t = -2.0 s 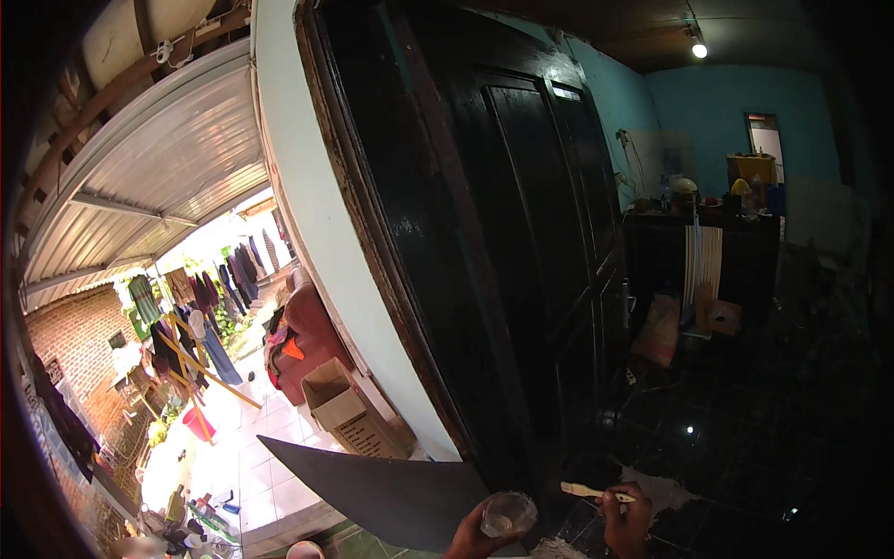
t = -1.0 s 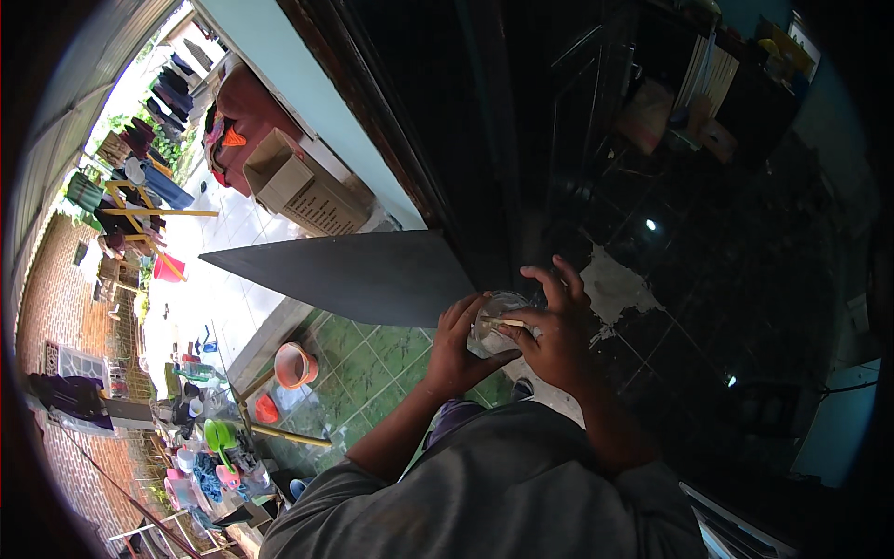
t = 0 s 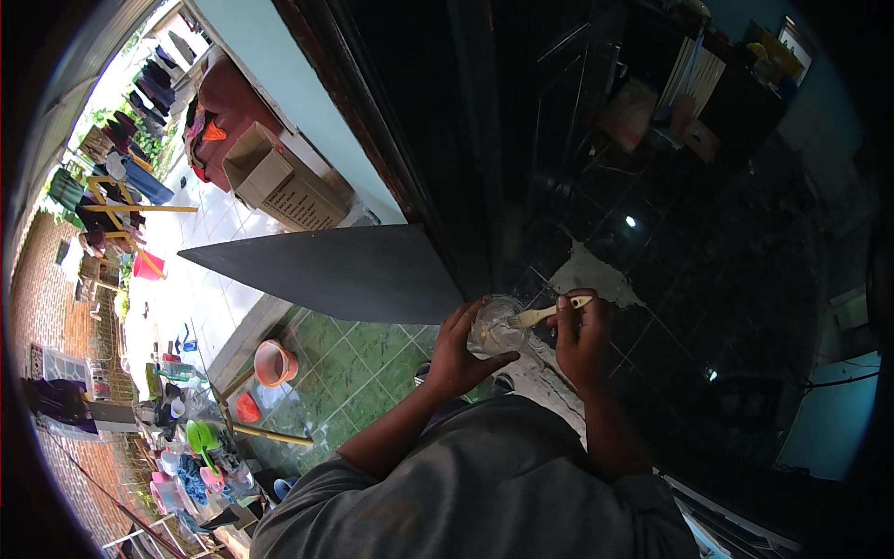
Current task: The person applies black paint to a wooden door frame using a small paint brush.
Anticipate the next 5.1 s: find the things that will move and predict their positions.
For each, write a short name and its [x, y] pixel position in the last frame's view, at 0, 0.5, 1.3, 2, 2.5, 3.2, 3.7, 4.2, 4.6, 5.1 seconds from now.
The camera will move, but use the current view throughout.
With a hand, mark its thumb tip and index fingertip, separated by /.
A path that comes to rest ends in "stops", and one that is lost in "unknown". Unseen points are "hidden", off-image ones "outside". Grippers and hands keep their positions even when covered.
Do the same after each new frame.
small cream paint brush: [549, 312] [562, 312] [560, 305] outside outside hidden hidden outside outside outside
clear plastic cup: [496, 327] [502, 326] [504, 316] [455, 288] [403, 288] [405, 283] [402, 280] [409, 284] [420, 284] [417, 291]
left hand: [510, 358]/[484, 302] [518, 358]/[489, 301] [520, 345]/[494, 291] [470, 318]/[450, 265] [422, 316]/[401, 264] [422, 310]/[399, 261] [414, 303]/[392, 258] [426, 309]/[405, 262] [434, 311]/[415, 260] [431, 318]/[410, 266]
right hand: [559, 305]/[564, 302] [578, 301]/[577, 305] [584, 298]/[579, 303] [584, 7]/[579, 4] outside unknown

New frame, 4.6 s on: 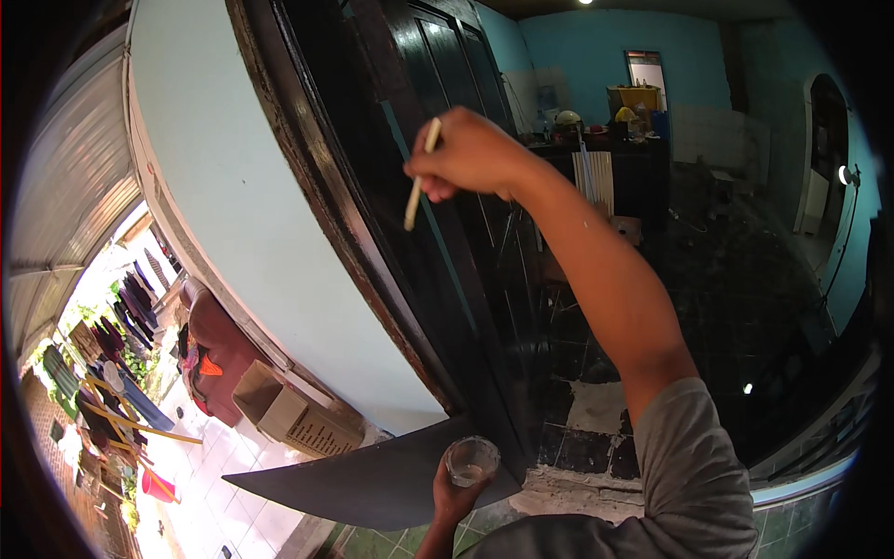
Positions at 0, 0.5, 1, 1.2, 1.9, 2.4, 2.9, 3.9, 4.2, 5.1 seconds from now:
small cream paint brush: [420, 175] [440, 209] [397, 80] [417, 133] [445, 176] [429, 164] [463, 288] [431, 184] [460, 259] [481, 286]
right hand: [409, 166]/[419, 169] [438, 201]/[444, 212] [387, 72]/[394, 81] [417, 124]/[413, 132] [439, 172]/[429, 167] [435, 175]/[426, 167] [451, 285]/[459, 289] [421, 187]/[424, 194] [462, 258]/[453, 253] [492, 297]/[483, 289]

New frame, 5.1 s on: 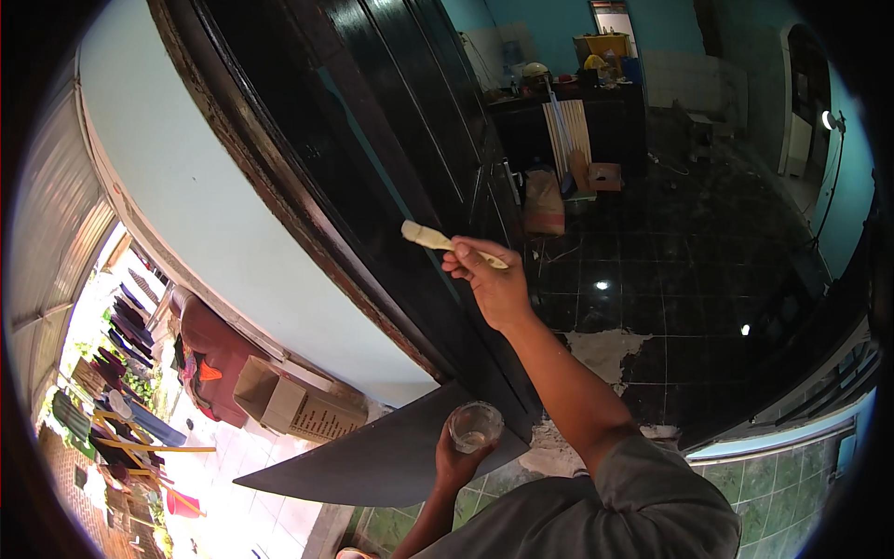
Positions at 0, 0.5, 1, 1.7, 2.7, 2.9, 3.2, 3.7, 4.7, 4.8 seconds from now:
small cream paint brush: [453, 246] [559, 359] [515, 434] [483, 459] [535, 403] [553, 394] [560, 385] [563, 387] [544, 361] [517, 337]
clear plastic cup: [475, 428] [477, 427] [493, 442] [475, 464] [499, 427] [505, 422] [507, 417] [519, 416] [495, 429] [489, 431]
left hand: [495, 444]/[463, 411] [494, 447]/[464, 412] [502, 465]/[481, 421] [485, 484]/[464, 442] [517, 446]/[482, 407] [521, 443]/[486, 404] [527, 435]/[492, 399] [537, 435]/[503, 398] [513, 448]/[482, 414] [506, 449]/[477, 413]
right hand: [465, 256]/[455, 249] [564, 359]/[570, 360] [526, 435]/[532, 426] [472, 465]/[473, 457] [549, 385]/[551, 390] [565, 378]/[567, 385] [574, 367]/[573, 374] [573, 370]/[573, 379] [556, 357]/[555, 356] [527, 335]/[527, 332]

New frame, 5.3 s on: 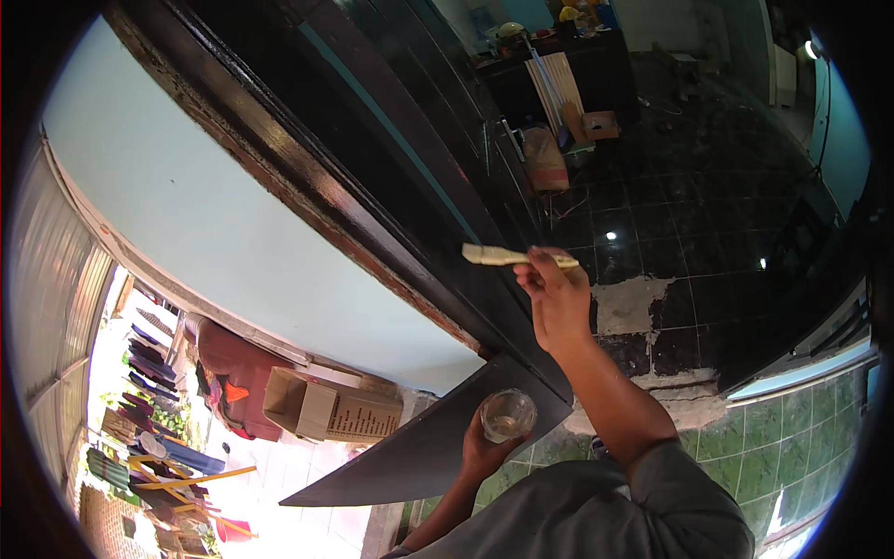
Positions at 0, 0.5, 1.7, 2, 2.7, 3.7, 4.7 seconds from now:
small cream paint brush: [518, 257] [467, 191] [491, 217] [547, 294] [512, 279] [505, 262] [470, 246]
clear plastic cup: [507, 416] [508, 410] [516, 405] [515, 406] [527, 411] [532, 407] [512, 408]
left hand: [528, 435]/[494, 397] [527, 433]/[500, 392] [532, 429]/[509, 388] [533, 428]/[508, 389] [548, 428]/[516, 393] [554, 424]/[521, 393] [532, 432]/[509, 391]
right hand: [532, 246]/[528, 250] [484, 189]/[485, 195] [509, 219]/[509, 224] [548, 286]/[547, 290] [521, 266]/[516, 269] [510, 254]/[506, 260] [475, 258]/[484, 260]

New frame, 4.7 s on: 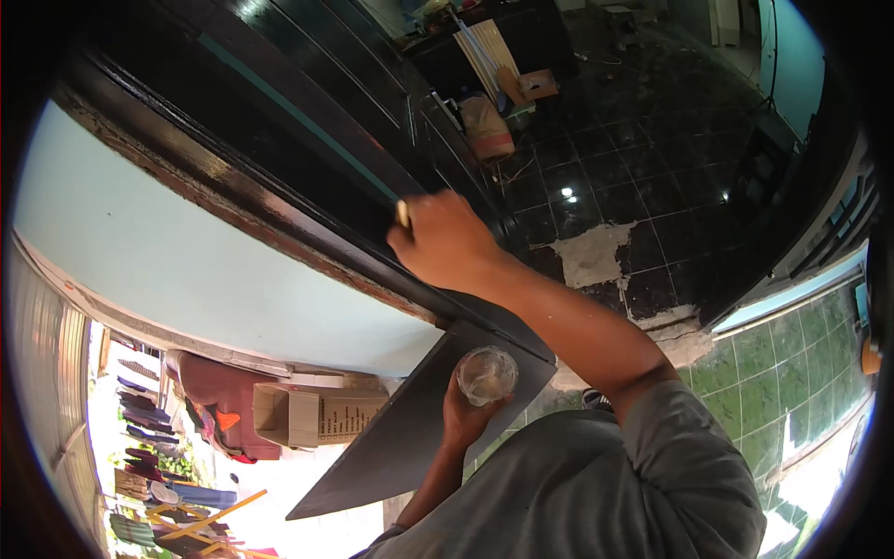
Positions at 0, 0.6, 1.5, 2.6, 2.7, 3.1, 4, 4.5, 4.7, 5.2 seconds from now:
small cream paint brush: [404, 217] [494, 271] [448, 231] [454, 249] [482, 274] [480, 272] [490, 281] [513, 301] [463, 264] [521, 308]
right hand: [410, 227]/[422, 228] [487, 261]/[492, 266] [447, 239]/[457, 243] [468, 238]/[461, 247] [489, 259]/[483, 267] [486, 259]/[482, 268] [497, 270]/[492, 276] [509, 294]/[510, 299] [459, 257]/[459, 265] [518, 302]/[516, 311]

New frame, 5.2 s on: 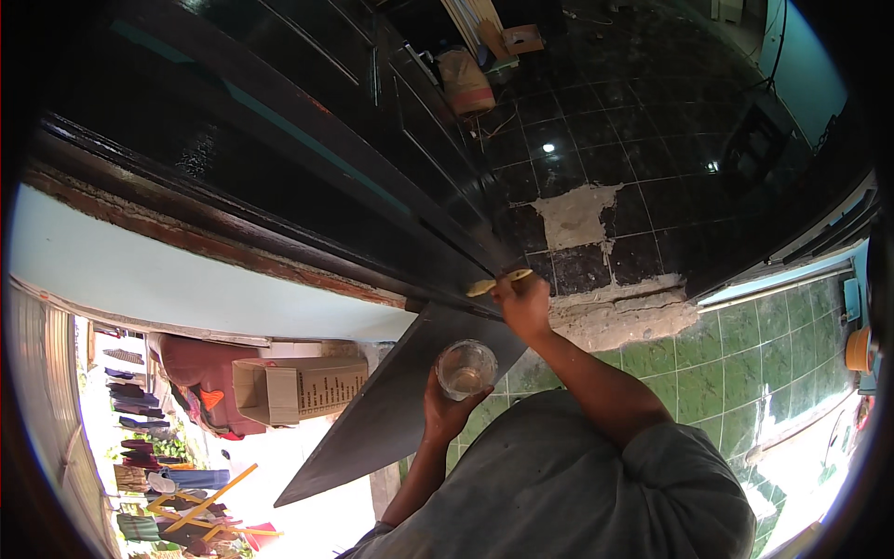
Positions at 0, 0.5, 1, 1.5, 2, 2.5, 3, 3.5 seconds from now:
small cream paint brush: [499, 281] [486, 280] [425, 206] [445, 244] [454, 259] [452, 245] [477, 260] [474, 246]
clear plastic cup: [467, 370] [466, 371] [463, 371] [474, 370] [476, 372] [464, 379] [453, 397] [442, 410]
left hand: [489, 391]/[454, 352] [491, 391]/[454, 354] [489, 389]/[450, 354] [502, 387]/[457, 354] [506, 390]/[457, 358] [493, 398]/[449, 363] [479, 416]/[441, 381] [472, 429]/[432, 393]
right hand: [496, 275]/[493, 284] [492, 268]/[487, 273] [432, 202]/[427, 210] [466, 236]/[460, 242] [469, 252]/[463, 258] [450, 241]/[449, 251] [474, 255]/[476, 265] [481, 235]/[473, 242]

